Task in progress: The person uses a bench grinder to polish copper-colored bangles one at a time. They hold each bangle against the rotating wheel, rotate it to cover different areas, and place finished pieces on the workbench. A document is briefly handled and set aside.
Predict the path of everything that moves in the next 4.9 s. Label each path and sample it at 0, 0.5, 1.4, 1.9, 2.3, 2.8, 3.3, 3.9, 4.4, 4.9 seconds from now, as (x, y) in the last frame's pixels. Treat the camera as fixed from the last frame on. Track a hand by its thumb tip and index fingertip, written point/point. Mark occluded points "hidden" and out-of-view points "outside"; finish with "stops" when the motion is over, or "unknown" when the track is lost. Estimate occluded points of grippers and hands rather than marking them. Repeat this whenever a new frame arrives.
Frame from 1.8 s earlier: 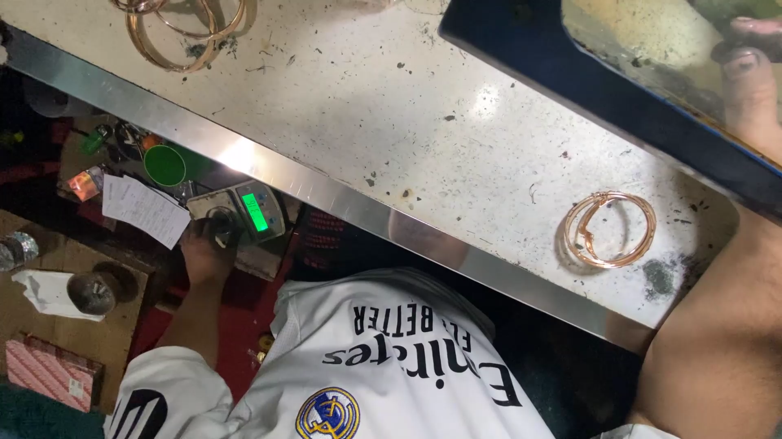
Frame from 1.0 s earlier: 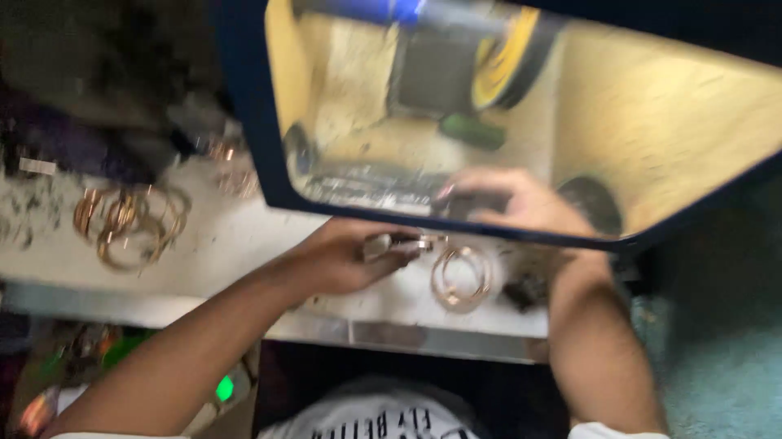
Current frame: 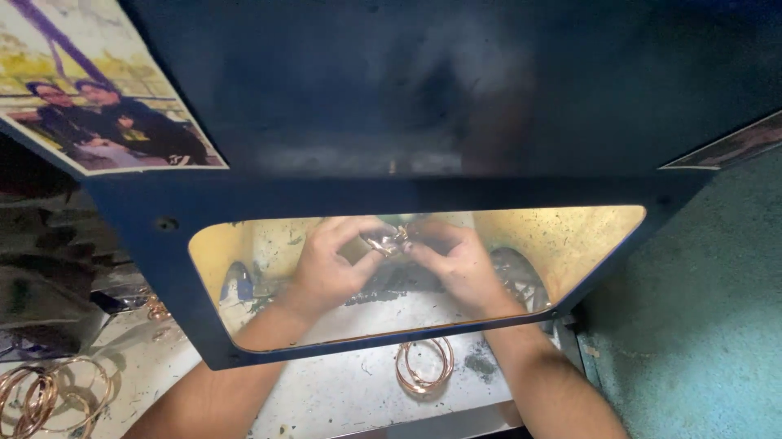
copper-colored bangle: (385, 241) (387, 235) (394, 244) (395, 251) (399, 252) (396, 251) (395, 253) (385, 243) (364, 223) (362, 221)
green polishing compound bar: (393, 219) hidden hidden hidden hidden hidden hidden hidden (404, 240) (411, 231)
left hand: (390, 247)/(391, 232) (387, 233)/(394, 228) (380, 239)/(393, 243) (395, 256)/(400, 247) (394, 259)/(400, 249) (393, 259)/(398, 249) (399, 259)/(405, 254) (386, 249)/(389, 235) (366, 230)/(369, 209) (361, 222)/(360, 209)
right hand: (399, 246)/(398, 231) (388, 226)/(382, 227) (402, 244)/(400, 235) (413, 251)/(408, 243) (417, 258)/(411, 248) (415, 257)/(409, 247) (407, 265)/(405, 242) (419, 248)/(417, 224) (406, 260)/(416, 223) (393, 231)/(408, 229)

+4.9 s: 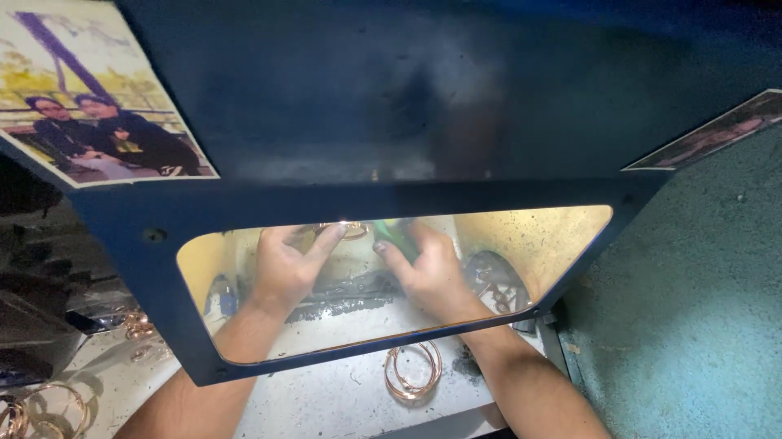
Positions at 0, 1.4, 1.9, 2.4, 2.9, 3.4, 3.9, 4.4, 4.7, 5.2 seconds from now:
copper-colored bangle: (346, 229) (379, 238) (377, 238) (370, 241) (375, 239) (371, 243) (381, 239) (374, 243) stops
left hand: (345, 230)/(344, 217) (374, 236)/(366, 220) (350, 233)/(349, 216) (350, 229)/(355, 218) (365, 245)/(373, 231) (357, 231)/(361, 221) (367, 245)/(367, 241) (371, 230)/(370, 219) (371, 258)/(373, 233) (368, 253)/(362, 226)
right hand: (377, 238)/(391, 235) (401, 229)/(390, 213) (397, 241)/(388, 230) (391, 228)/(378, 224) (391, 237)/(392, 240) (387, 234)/(379, 231) (394, 239)/(390, 238) (383, 229)/(377, 245) (393, 249)/(390, 247) (398, 246)/(397, 237)

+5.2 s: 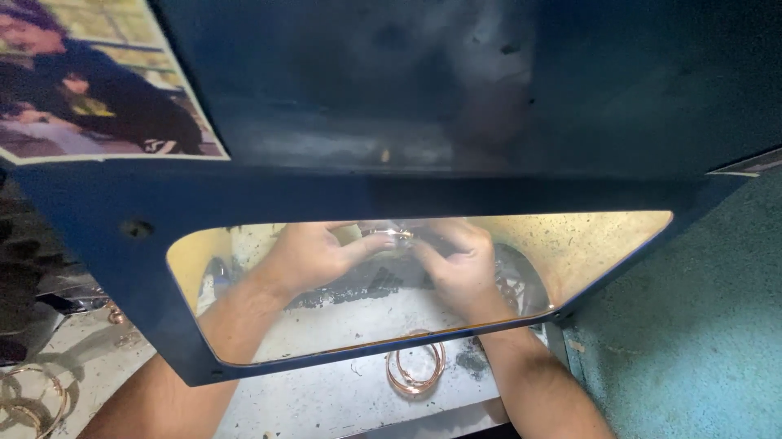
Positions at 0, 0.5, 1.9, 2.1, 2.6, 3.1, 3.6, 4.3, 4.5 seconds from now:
copper-colored bangle: (389, 233) (398, 225) (386, 228) (404, 226) (394, 230) (381, 229) (385, 227) (383, 225) (391, 229)
left hand: (379, 243)/(372, 213) (384, 226)/(372, 209) (379, 228)/(381, 221) (379, 237)/(390, 226) (377, 217)/(390, 209) (359, 201)/(377, 194) (369, 207)/(381, 196) (378, 210)/(391, 198) (378, 222)/(391, 209)
right hand: (411, 237)/(411, 226) (410, 229)/(402, 219) (386, 221)/(381, 220) (426, 231)/(424, 223) (412, 217)/(405, 209) (396, 219)/(394, 220) (405, 218)/(401, 215) (407, 222)/(401, 218) (405, 239)/(405, 234)

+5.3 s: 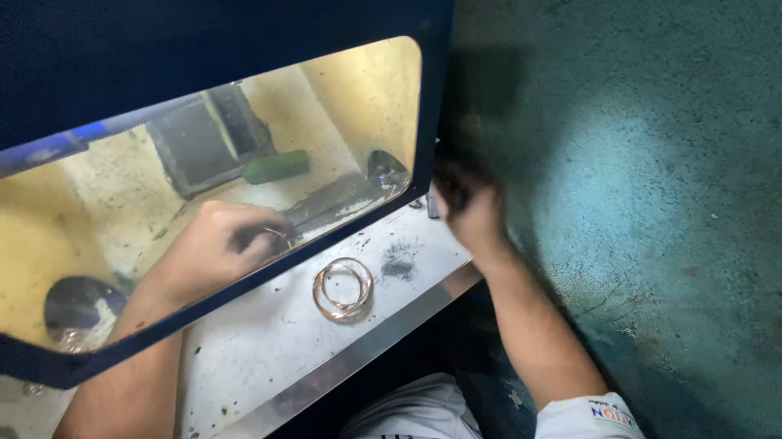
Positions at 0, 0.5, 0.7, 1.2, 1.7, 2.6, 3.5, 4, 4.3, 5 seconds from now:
white printed paper slip: hidden (467, 107) (479, 162) (392, 253) (370, 270) (372, 275) (373, 275) (396, 274) (401, 273) (370, 287)
left hand: (269, 234)/(288, 232) (281, 246)/(300, 241) (281, 242)/(299, 235) (337, 271)/(335, 231) (340, 257)/(340, 205) (328, 265)/(339, 238) (317, 257)/(338, 240) (333, 272)/(343, 252) (333, 272)/(344, 252) (318, 259)/(324, 266)
right hand: (428, 181)/(434, 170) (469, 165)/(479, 165) (470, 227)/(484, 219) (438, 288)/(440, 298) (417, 317)/(418, 322) (433, 301)/(439, 311) (450, 298)/(454, 298) (459, 263)/(463, 254) (460, 262)/(466, 253) (410, 331)/(410, 331)

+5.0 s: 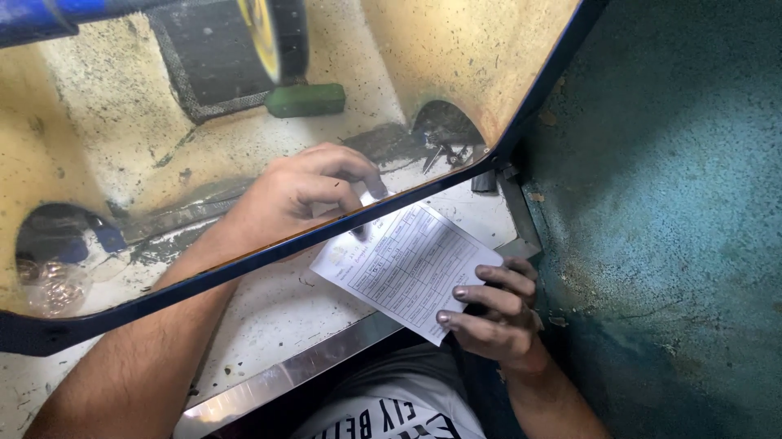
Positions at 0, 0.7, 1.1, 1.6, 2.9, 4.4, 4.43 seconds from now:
copper-colored bangle: hidden (284, 198) (291, 194) (255, 102) (264, 102) (276, 105) (276, 105)
white printed paper slip: (409, 266) (563, 88) (446, 118) stops
left hand: (362, 229)/(361, 235) (299, 194)/(316, 162) (311, 180)/(320, 165) (269, 111)/(256, 76) (221, 63)/(223, 41) (253, 90)/(260, 94) (253, 84)/(259, 88)
right hand: (442, 318)/(443, 318) (535, 135)/(538, 113) (356, 201)/(344, 168) (285, 111)/(287, 94) (285, 83)/(285, 105) (309, 91)/(287, 78) (307, 92)/(285, 79)

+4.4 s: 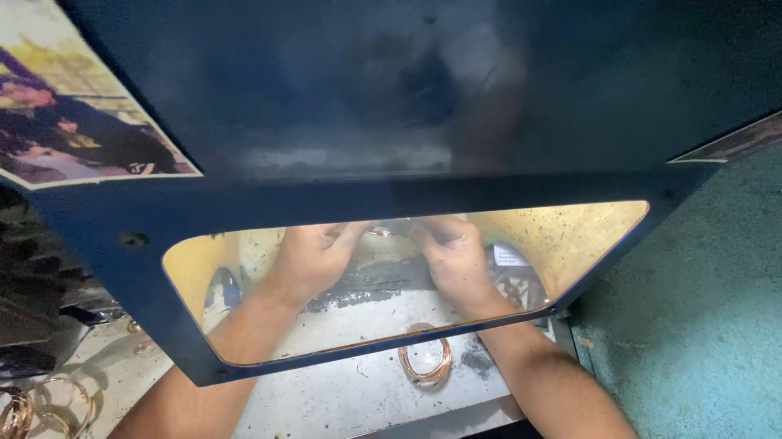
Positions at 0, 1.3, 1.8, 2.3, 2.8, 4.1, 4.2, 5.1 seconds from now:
copper-colored bangle: (386, 229) (401, 234) (381, 235) (395, 236) (379, 233) (394, 223) (392, 222) (380, 234)
left hand: (379, 217)/(379, 217) (385, 236)/(389, 224) (366, 216)/(377, 202) (378, 246)/(384, 228) (371, 211)/(382, 202) (383, 224)/(384, 210) (382, 221)/(385, 210) (373, 214)/(376, 206)
right hand: (409, 223)/(396, 211) (430, 222)/(418, 208) (398, 217)/(391, 224) (411, 236)/(409, 235) (385, 229)/(379, 222) (423, 227)/(419, 217) (411, 228)/(406, 218) (396, 222)/(393, 220)

